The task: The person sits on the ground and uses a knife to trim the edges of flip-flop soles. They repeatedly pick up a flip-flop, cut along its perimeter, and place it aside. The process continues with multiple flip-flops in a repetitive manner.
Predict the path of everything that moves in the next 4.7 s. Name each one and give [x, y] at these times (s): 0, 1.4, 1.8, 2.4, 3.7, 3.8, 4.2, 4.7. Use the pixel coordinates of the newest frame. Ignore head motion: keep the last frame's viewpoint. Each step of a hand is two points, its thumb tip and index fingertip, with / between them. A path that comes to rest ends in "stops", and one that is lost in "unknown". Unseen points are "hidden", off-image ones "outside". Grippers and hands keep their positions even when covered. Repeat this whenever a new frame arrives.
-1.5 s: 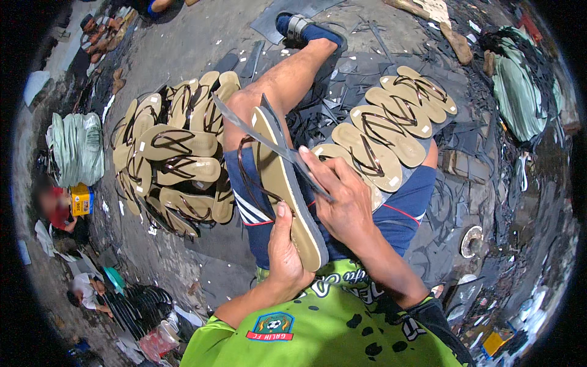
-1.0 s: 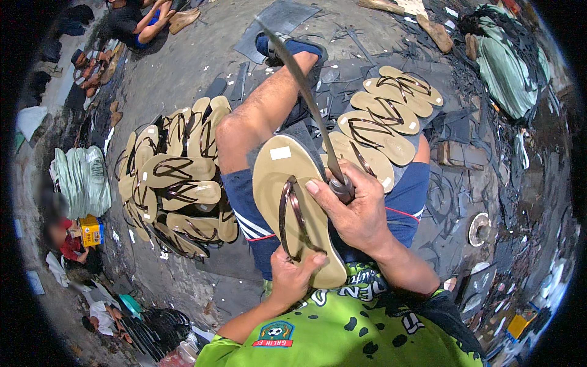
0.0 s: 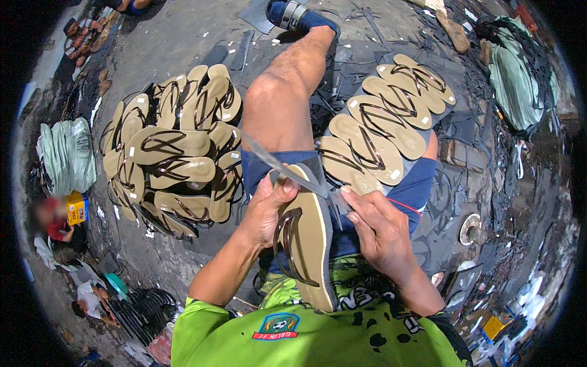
long curved knife: [316, 189] [397, 147] [349, 208] [334, 172] [324, 196] [316, 191] [300, 170] [403, 136]
tan flip-flop with brown straps: [303, 234] [226, 83] [269, 144] [287, 168] [284, 180] [283, 181] [284, 188] [121, 168]
left hand: [293, 182]/[299, 170] [185, 155]/[189, 141] [278, 159]/[307, 154] [313, 197]/[325, 184] [292, 217]/[311, 213] [296, 218]/[313, 213] [298, 228]/[310, 213] [121, 189]/[146, 155]
right hand: [350, 218]/[345, 188] [403, 186]/[393, 160] [366, 234]/[370, 213] [364, 213]/[364, 183] [356, 231]/[350, 199] [356, 227]/[345, 194] [330, 197]/[318, 168] [405, 160]/[400, 144]

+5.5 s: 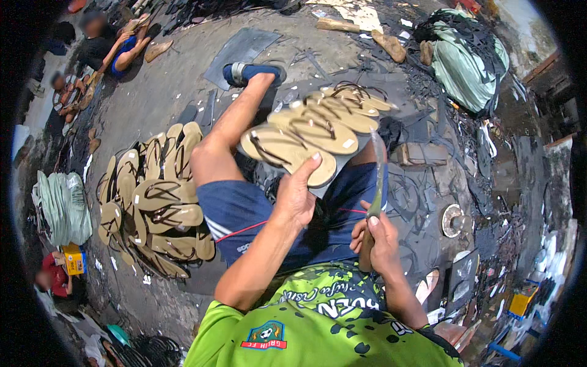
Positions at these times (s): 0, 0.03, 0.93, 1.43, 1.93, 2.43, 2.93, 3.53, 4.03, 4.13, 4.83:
long curved knife: [378, 195] [376, 195] [310, 196] [279, 196] [246, 170] [271, 177] [292, 249] [267, 221] [249, 200] [245, 197] [243, 189]
tan flip-flop with brown straps: [288, 156] [284, 153] [249, 215] [252, 216] [242, 243] [249, 240] [249, 251] [253, 238] [253, 236] [253, 233] [261, 226]
tan flip-flop with brown straps: [314, 131] [313, 127] [290, 183] [305, 183] [336, 208] stops
grey rubber sheet of tan flip-flops: [326, 124] [322, 123] [310, 162] [322, 159] [338, 160] stops
left hand: [318, 162]/[321, 157] [315, 162]/[318, 155] [270, 232]/[275, 215] [283, 238]/[287, 225] [281, 302]/[274, 269] [198, 208]/[226, 201] [209, 208]/[228, 203] [223, 198]/[241, 198] [229, 205]/[246, 198] [231, 201]/[249, 198] [251, 199]/[270, 201]
right hand: [374, 216]/[360, 206] [371, 221]/[358, 210] [308, 251]/[310, 239] [266, 214]/[264, 200] [257, 193]/[257, 197] [277, 231]/[273, 220] [323, 265]/[313, 246] [303, 237]/[288, 209] [280, 217]/[267, 191] [277, 213]/[265, 188] [287, 201]/[265, 179]

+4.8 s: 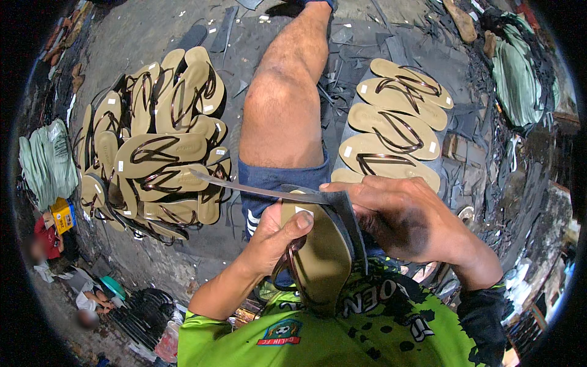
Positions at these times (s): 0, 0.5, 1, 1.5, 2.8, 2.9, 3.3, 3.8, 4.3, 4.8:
long curved knife: [298, 196] [409, 141] [350, 234] [353, 210] [355, 287] [343, 281] [296, 230] [295, 174] [334, 224] [326, 209]
tan flip-flop with brown straps: [317, 250] [266, 214] [257, 186] [297, 198] [297, 259] [296, 256] [294, 252] [313, 257] [301, 270] [308, 257]
left hand: [309, 216]/[324, 204] [220, 185]/[231, 167] [253, 215]/[279, 193] [314, 244]/[324, 213] [285, 250]/[281, 216] [284, 249]/[278, 215] [281, 248]/[277, 216] [317, 262]/[296, 212] [259, 205]/[289, 198] [286, 195]/[308, 196]
right hand: [363, 226]/[338, 192] [414, 183]/[387, 154] [367, 255]/[377, 240] [380, 252]/[382, 226] [379, 301]/[372, 285] [373, 294]/[368, 279] [332, 250]/[324, 225] [323, 253]/[332, 230] [358, 248]/[360, 227] [358, 229]/[359, 205]

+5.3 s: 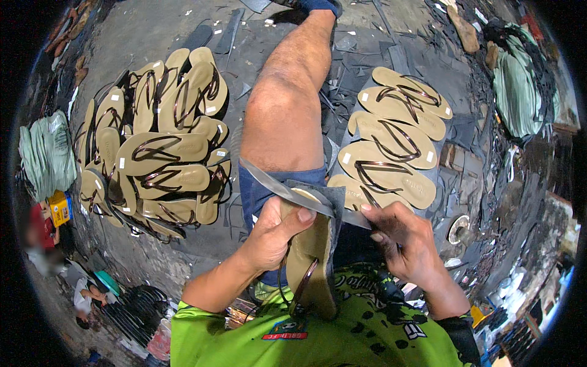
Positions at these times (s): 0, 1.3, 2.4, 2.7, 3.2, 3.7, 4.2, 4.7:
long curved knife: [326, 211] [390, 224] [344, 209] [348, 170] [445, 179] [378, 215] [498, 238] [463, 266]
tan flip-flop with brown straps: [310, 250] [237, 183] [297, 204] [318, 215] [330, 208] [331, 190] [331, 201] [331, 204]
left hand: [307, 208]/[322, 202] [269, 215]/[271, 170] [312, 227]/[323, 200] [325, 242]/[332, 211] [300, 199]/[346, 201] [306, 182]/[352, 184] [314, 162]/[345, 176] [318, 179]/[354, 182]
right hand: [371, 237]/[362, 209] [397, 239]/[399, 215] [380, 246]/[377, 213] [374, 207]/[365, 176] [419, 238]/[393, 202] [356, 240]/[378, 221] [477, 221]/[458, 227] [421, 245]/[417, 251]

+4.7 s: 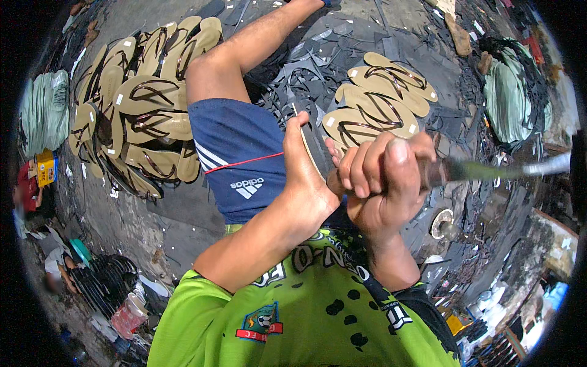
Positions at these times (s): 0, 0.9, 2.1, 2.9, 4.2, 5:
long curved knife: [454, 171] [456, 159] [442, 132] [481, 152] [366, 195] [327, 139]
tan flip-flop with brown straps: [312, 145] [311, 141] [300, 145] [103, 81] [85, 88] [85, 88]
tan flip-flop with brown straps: [378, 172] [378, 172] [378, 172] [378, 172] [301, 171] [280, 162]
grey rubber sheet of tan flip-flops: [381, 108] [381, 108] [381, 108] [381, 108] [355, 94] [349, 99]
left hand: [302, 116]/[336, 126] [289, 106]/[316, 117] [276, 118]/[324, 123] [88, 68]/[115, 67] [295, 161]/[302, 148] [278, 159]/[293, 146]
right hand: [403, 141]/[400, 156] [408, 150]/[409, 154] [334, 177]/[341, 151] [421, 156]/[421, 146] [363, 239]/[362, 213] [331, 198]/[332, 172]

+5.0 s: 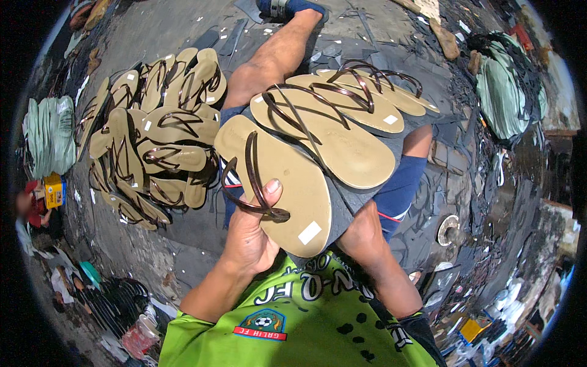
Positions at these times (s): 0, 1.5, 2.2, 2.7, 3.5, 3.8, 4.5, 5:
long curved knife: [321, 161] [293, 133] [345, 209] [310, 195] [269, 143] [267, 130] [303, 157] [334, 196]
tan flip-flop with brown straps: [273, 185] [278, 234] [243, 223] [257, 203] [259, 179] [271, 183] [261, 146] [297, 143]
grey rubber sheet of tan flip-flops: [341, 119] [363, 127] stops
left hand: [273, 183]/[287, 169] [222, 209]/[250, 186] [211, 149]/[246, 151] [247, 153]/[270, 158] [269, 153]/[282, 155] [278, 160]/[289, 169] [270, 153]/[290, 144] [284, 162]/[299, 155]
right hand: [329, 215]/[328, 191] [291, 196]/[297, 193] [337, 247]/[328, 221] [334, 213]/[330, 190] [328, 159]/[304, 139] [321, 145]/[293, 122] [335, 201]/[335, 167] [354, 224]/[365, 200]

